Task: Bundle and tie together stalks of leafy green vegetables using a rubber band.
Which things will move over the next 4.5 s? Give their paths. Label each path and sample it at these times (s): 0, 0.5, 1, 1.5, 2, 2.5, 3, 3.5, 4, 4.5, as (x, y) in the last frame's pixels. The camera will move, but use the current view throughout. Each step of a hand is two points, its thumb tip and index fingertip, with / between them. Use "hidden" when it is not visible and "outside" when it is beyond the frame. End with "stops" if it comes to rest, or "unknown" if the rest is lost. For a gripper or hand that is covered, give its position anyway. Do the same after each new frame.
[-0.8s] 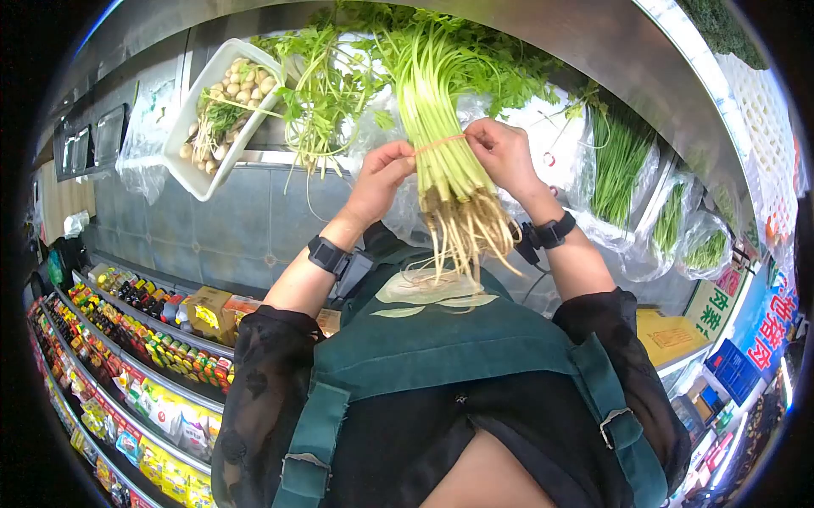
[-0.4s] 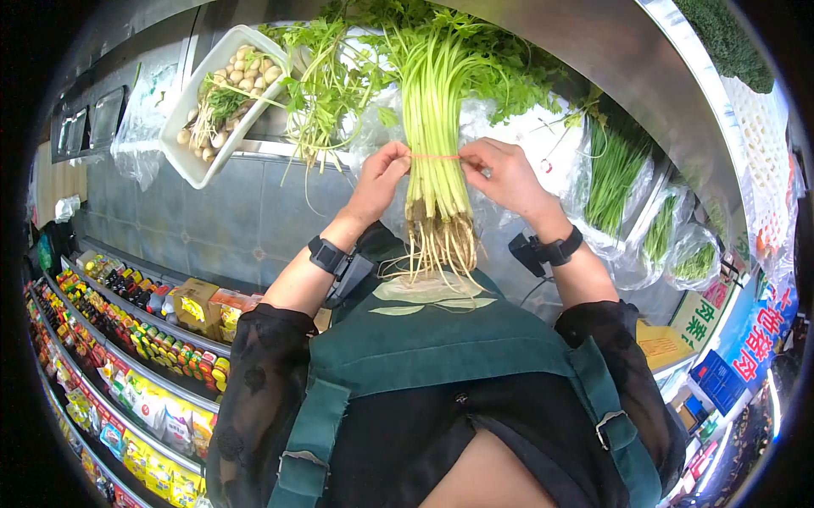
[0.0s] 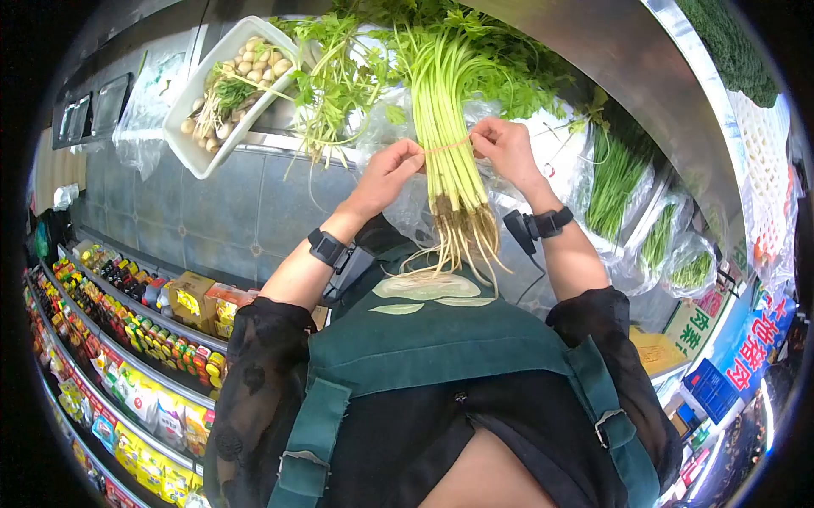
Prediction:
banded celery bunch with roots: (443, 127) (450, 119) (479, 127) (499, 179) (524, 100) (506, 120) stops
loose leafy celery sprigs: (585, 117) (585, 117) (585, 117) (585, 117) (585, 117) (585, 117) (575, 119) (561, 164) (557, 167) (452, 95)
left hand: (419, 156)/(423, 161) (428, 138)/(427, 134) (428, 115)/(449, 118) (443, 81)/(487, 87) (513, 44)/(513, 67) (495, 152)/(492, 143) (421, 196)/(428, 179) (361, 224)/(367, 203) (373, 229)/(377, 208) (296, 181)/(287, 163)
right hand: (473, 138)/(473, 140) (463, 140)/(454, 131) (488, 185)/(473, 152) (530, 289)/(541, 227) (521, 163)/(543, 131) (565, 139)/(582, 150) (562, 138)/(572, 136) (559, 187)/(567, 181) (550, 194)/(559, 190) (477, 138)/(489, 122)

